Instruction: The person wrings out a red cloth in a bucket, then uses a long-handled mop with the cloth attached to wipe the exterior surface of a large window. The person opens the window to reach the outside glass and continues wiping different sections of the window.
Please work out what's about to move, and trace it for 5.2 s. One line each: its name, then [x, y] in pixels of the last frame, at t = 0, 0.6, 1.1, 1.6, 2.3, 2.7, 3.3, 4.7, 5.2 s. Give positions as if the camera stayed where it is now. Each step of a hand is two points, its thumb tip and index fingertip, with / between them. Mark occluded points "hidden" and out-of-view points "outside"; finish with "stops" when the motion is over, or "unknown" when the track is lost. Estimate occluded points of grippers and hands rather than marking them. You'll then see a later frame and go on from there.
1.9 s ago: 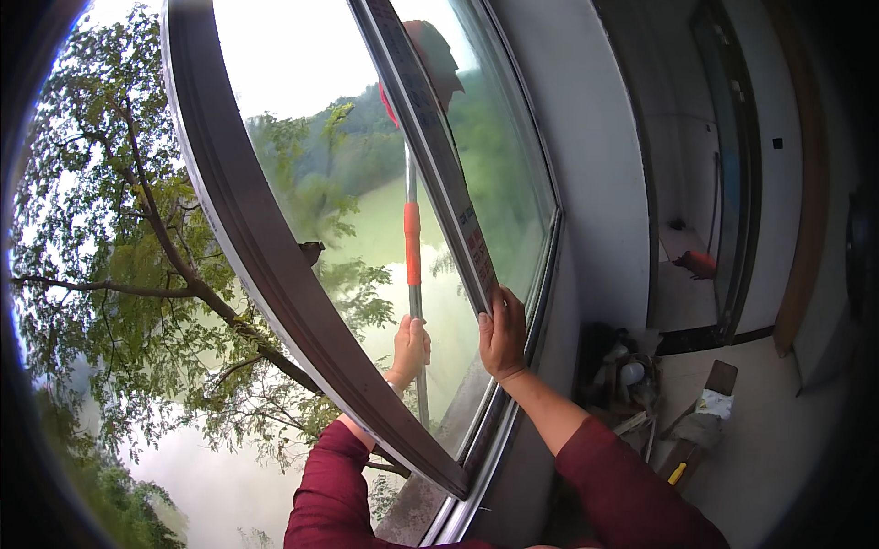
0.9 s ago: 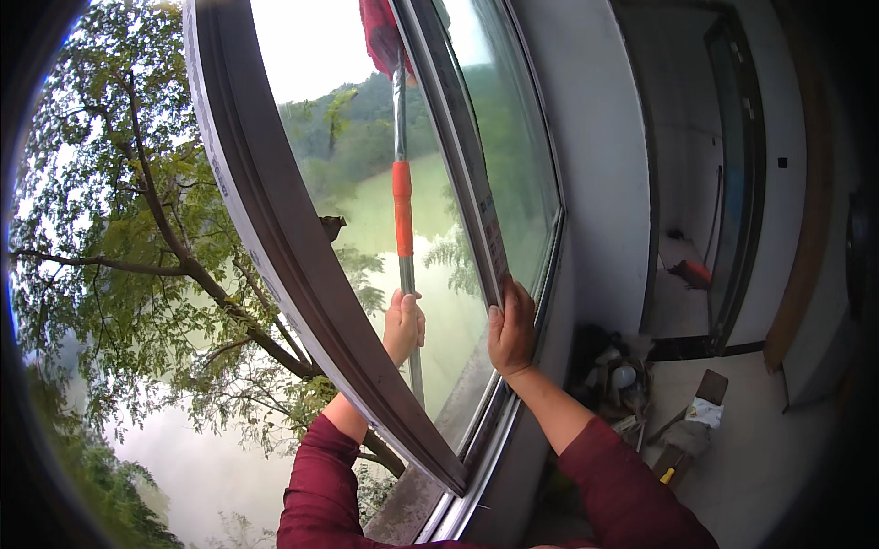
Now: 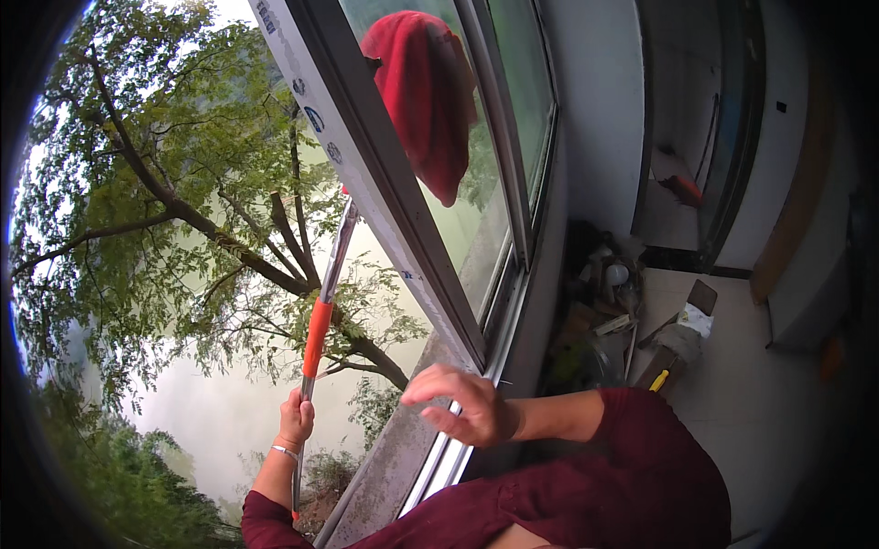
long-handled mop with red cloth: [317, 338] [322, 319] [403, 200] [432, 94] [267, 136] [295, 284] [397, 167] [336, 217] [326, 310]
left hand: [308, 400]/[307, 401] [274, 409]/[269, 402] [341, 299]/[337, 303] [413, 152]/[412, 167] [289, 238]/[299, 244] [301, 409]/[310, 414] [368, 299]/[374, 309] [297, 345]/[296, 352] [282, 420]/[287, 424]
right hand: [426, 397]/[416, 359] [354, 248]/[349, 271] [411, 396]/[407, 363] [593, 393]/[602, 376] [611, 383]/[620, 370] [600, 405]/[608, 394] [609, 418]/[616, 409] [325, 222]/[320, 233] [313, 315]/[310, 326]

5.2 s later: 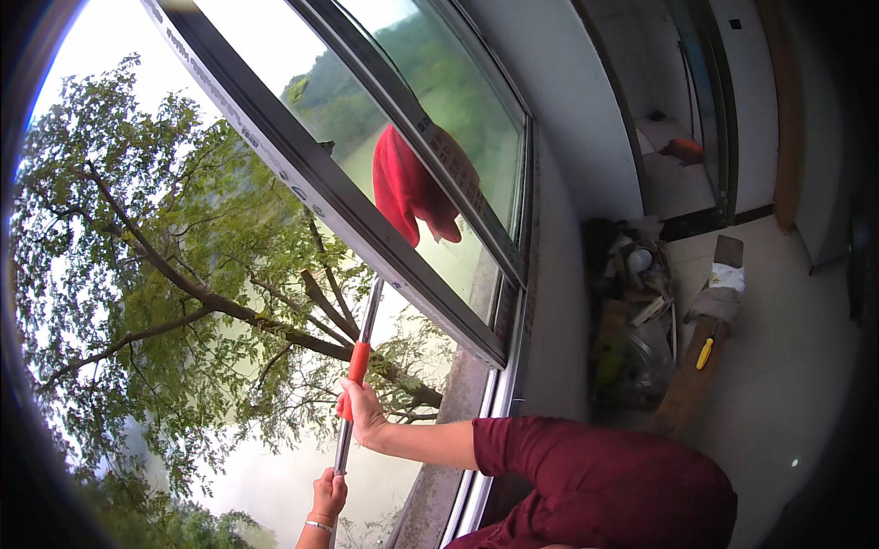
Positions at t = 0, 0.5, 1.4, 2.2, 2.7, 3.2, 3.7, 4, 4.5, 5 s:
long-handled mop with red cloth: [357, 371] [391, 265] [288, 302] [420, 241] [443, 239] [426, 333] [450, 274] [459, 250] [401, 337] [421, 310]
left hand: [339, 474]/[345, 477] [385, 360]/[390, 368] [326, 426]/[338, 426] [408, 351]/[414, 360] [436, 320]/[437, 332] [395, 421]/[395, 430] [424, 365]/[422, 377] [446, 324]/[449, 334] [374, 442]/[378, 450] [396, 415]/[400, 424]
right hand: [342, 377]/[343, 387] [379, 264]/[387, 265] [585, 362]/[590, 340] [636, 389]/[643, 369] [653, 388]/[660, 369] [642, 387]/[650, 367] [652, 392]/[660, 374] [671, 392]/[679, 374] [405, 392]/[422, 370] [407, 314]/[409, 324]

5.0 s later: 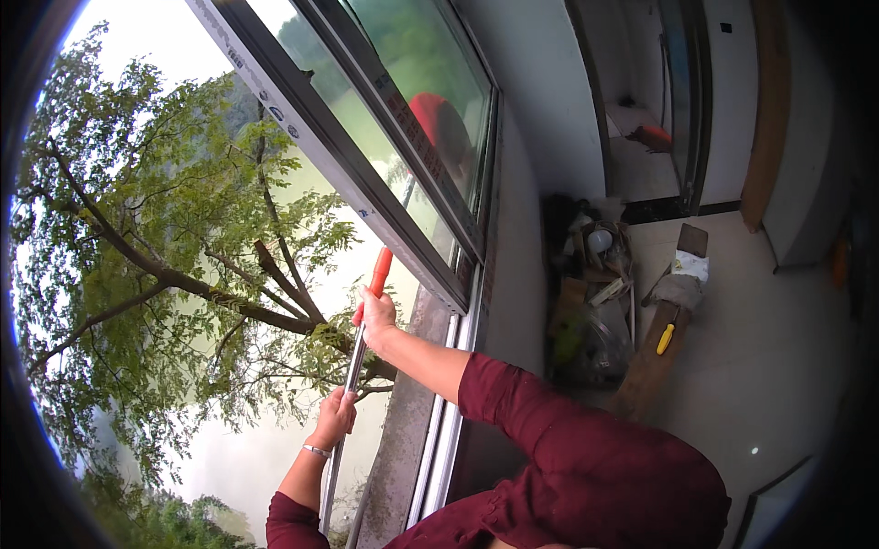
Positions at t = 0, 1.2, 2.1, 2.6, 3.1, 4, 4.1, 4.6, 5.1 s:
long-handled mop with red cloth: [376, 280] [377, 192] [162, 113] hidden hidden outside outside [769, 69] [720, 24]
left hand: [350, 392]/[356, 401] [379, 284]/[388, 291] [206, 248]/[220, 248] [98, 319]/[109, 329] unknown
right hand: [361, 284]/[363, 295] [388, 288]/[399, 263] [540, 366]/[544, 334] [568, 410]/[566, 380] [566, 470]/[560, 433] [775, 416]/[753, 321] [794, 407]/[765, 316] [763, 300]/[761, 261] [758, 277]/[759, 284]

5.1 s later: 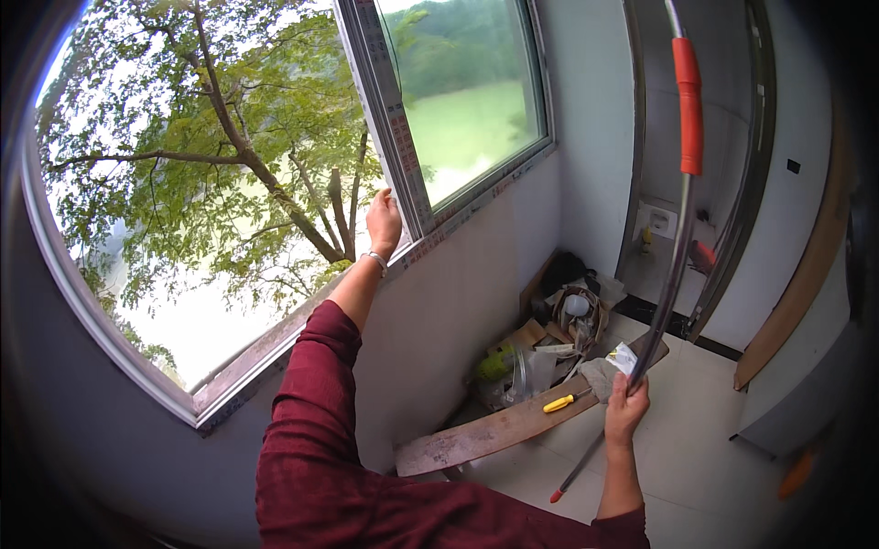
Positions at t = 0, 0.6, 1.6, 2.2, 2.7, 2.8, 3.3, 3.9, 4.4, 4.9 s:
long-handled mop with red cloth: [689, 124] [739, 138] [615, 274] [584, 266] [535, 287] [531, 282] [466, 279] [256, 269] [117, 389] [129, 379]
sliding window sash with printed tape: [464, 96] [459, 101] [286, 184] [246, 202] [248, 198] [252, 197] [255, 189] [229, 182] [229, 182] [258, 161]
left hand: [400, 197]/[398, 190] [412, 147]/[402, 143] [190, 287]/[182, 285] [144, 338]/[131, 333] [143, 314]/[138, 324] [147, 312]/[140, 323] [156, 302]/[146, 305] [201, 332]/[200, 310] [133, 417]/[122, 390] [135, 400]/[131, 380]
right hand: [622, 374]/[623, 384] [568, 407]/[569, 418] [544, 419]/[551, 432] [530, 411]/[538, 425] [498, 429]/[510, 441] [496, 428]/[508, 440] [460, 430]/[472, 436] [331, 440]/[350, 439] [239, 426]/[239, 421] [191, 358]/[187, 343]

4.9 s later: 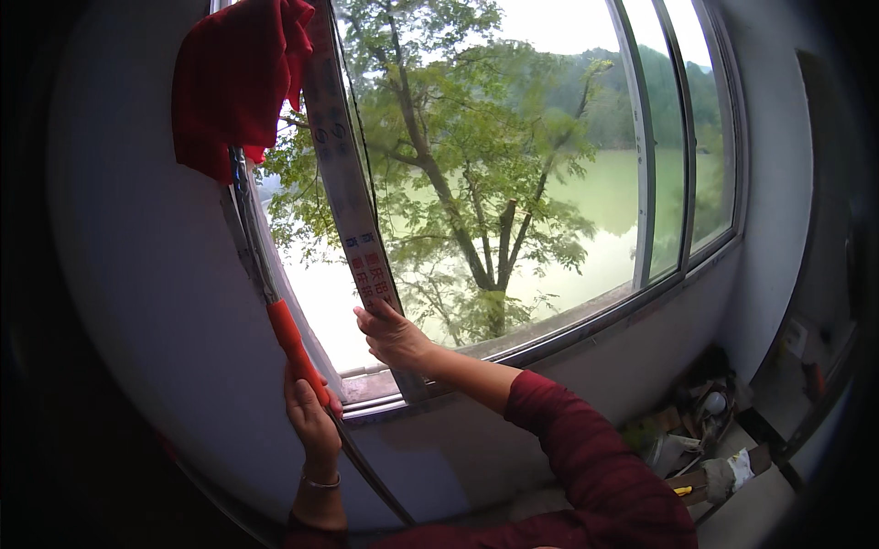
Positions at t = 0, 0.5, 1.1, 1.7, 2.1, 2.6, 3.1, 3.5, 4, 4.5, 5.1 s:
long-handled mop with red cloth: [295, 350] [321, 234] [353, 130] [360, 109] [403, 16] [420, 82] [502, 41] [461, 65] [400, 69] [501, 47] [514, 215]
sliding window sash with printed tape: [522, 172] [529, 155] stops
left hand: [295, 378]/[295, 351] [308, 253]/[327, 244] [358, 213]/[371, 220] [363, 28]/[379, 35] [384, 97]/[400, 105] [406, 219]/[417, 228] [466, 141]/[470, 151] [425, 194]/[438, 200] [396, 211]/[406, 214] [478, 160]/[482, 171] [462, 298]/[464, 310]
right hand: [372, 346]/[373, 329] [395, 418]/[399, 382] [361, 326]/[377, 299] [441, 364]/[444, 354] [469, 356]/[475, 347] [471, 364]/[484, 348] [433, 365]/[473, 323] [440, 368]/[479, 323] [438, 373]/[474, 327] [445, 370]/[481, 325] [444, 367]/[480, 322]

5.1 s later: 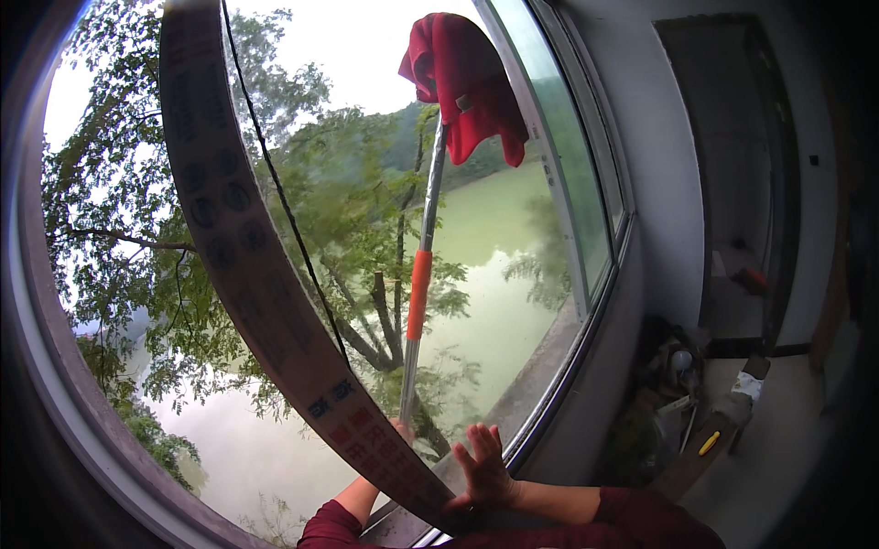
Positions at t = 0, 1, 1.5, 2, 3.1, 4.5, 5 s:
long-handled mop with red cloth: [419, 295] [343, 201] [432, 136] [445, 148] [360, 284] [462, 295] [456, 301]
left hand: [402, 413]/[407, 423] [392, 372]/[402, 368] [455, 289]/[456, 298] [446, 308]/[449, 319] [399, 391]/[410, 379] [460, 384]/[460, 392] [446, 386]/[446, 393]

